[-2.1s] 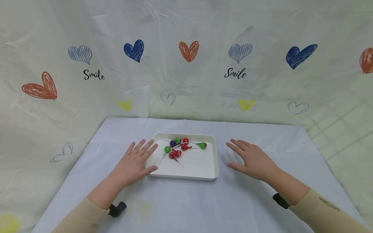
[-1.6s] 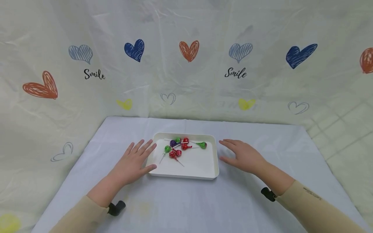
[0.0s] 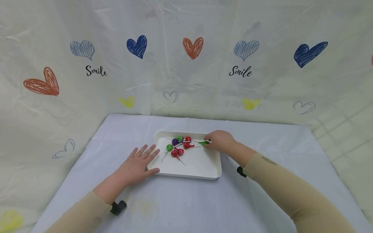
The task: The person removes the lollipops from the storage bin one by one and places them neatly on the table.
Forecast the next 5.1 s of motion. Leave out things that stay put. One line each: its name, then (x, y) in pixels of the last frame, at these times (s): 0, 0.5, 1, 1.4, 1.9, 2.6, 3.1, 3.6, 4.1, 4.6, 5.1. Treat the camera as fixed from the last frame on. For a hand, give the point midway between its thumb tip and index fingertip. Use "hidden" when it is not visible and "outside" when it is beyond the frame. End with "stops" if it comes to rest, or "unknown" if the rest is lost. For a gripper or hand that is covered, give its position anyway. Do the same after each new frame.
green lollipop: (204, 143) (204, 143) (209, 139) (218, 139) (233, 141) (240, 152) (237, 160) stops
right hand: (210, 145) (210, 147) (214, 142) (223, 141) (238, 144) (246, 154) (242, 161) (244, 159) stops

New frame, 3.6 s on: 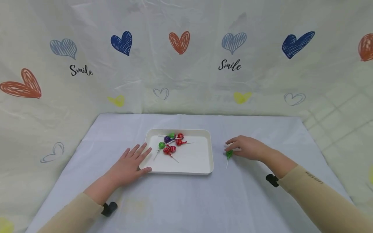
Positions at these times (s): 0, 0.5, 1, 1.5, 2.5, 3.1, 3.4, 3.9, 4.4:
green lollipop: (229, 155) (229, 154) (229, 153) (228, 153) (220, 150) (217, 152) stops
right hand: (235, 154) (234, 152) (234, 154) (233, 153) (224, 149) (222, 148) (223, 145) (220, 142) (201, 141)

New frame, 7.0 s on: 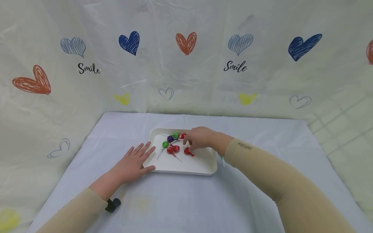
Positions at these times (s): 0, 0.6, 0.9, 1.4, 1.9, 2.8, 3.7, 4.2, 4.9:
red lollipop: (188, 151) (188, 151) (190, 152) (190, 153) (192, 147) (224, 142) (230, 152) stops
right hand: (191, 151) (191, 153) (193, 154) (193, 153) (195, 148) (228, 142) (235, 151) (233, 150) (233, 146)

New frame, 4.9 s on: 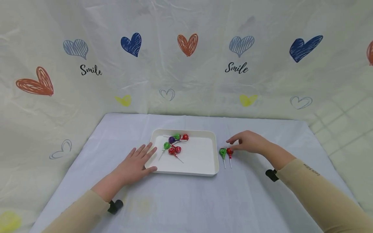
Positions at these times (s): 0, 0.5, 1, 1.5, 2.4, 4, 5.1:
red lollipop: (178, 150) (178, 150) (178, 150) (178, 150) (177, 149) (193, 153) (195, 154)
right hand: (234, 147) (224, 142) (201, 141) (187, 148) (182, 153) (198, 153) (197, 153)

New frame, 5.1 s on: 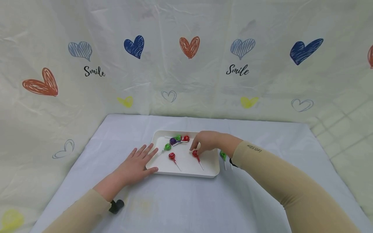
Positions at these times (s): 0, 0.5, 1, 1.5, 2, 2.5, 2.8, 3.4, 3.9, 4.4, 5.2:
red lollipop: (196, 155) (195, 155) (196, 150) (204, 143) (230, 146) (240, 150) (239, 153) stops
right hand: (198, 154) (198, 156) (199, 151) (208, 144) (234, 147) (244, 150) (243, 153) (242, 153) (240, 147) (228, 143) (194, 141)

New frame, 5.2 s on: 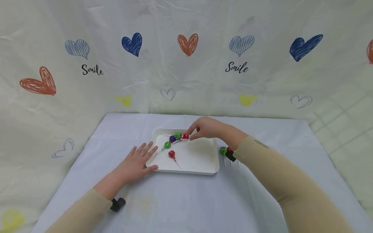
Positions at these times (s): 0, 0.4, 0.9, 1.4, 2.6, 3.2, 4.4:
red lollipop: (173, 155) (173, 155) (172, 155) (173, 154) (205, 139) (244, 148) (245, 151)
right hand: (193, 139) (181, 147) (173, 155) (174, 156) (209, 140) (247, 148) (249, 150)

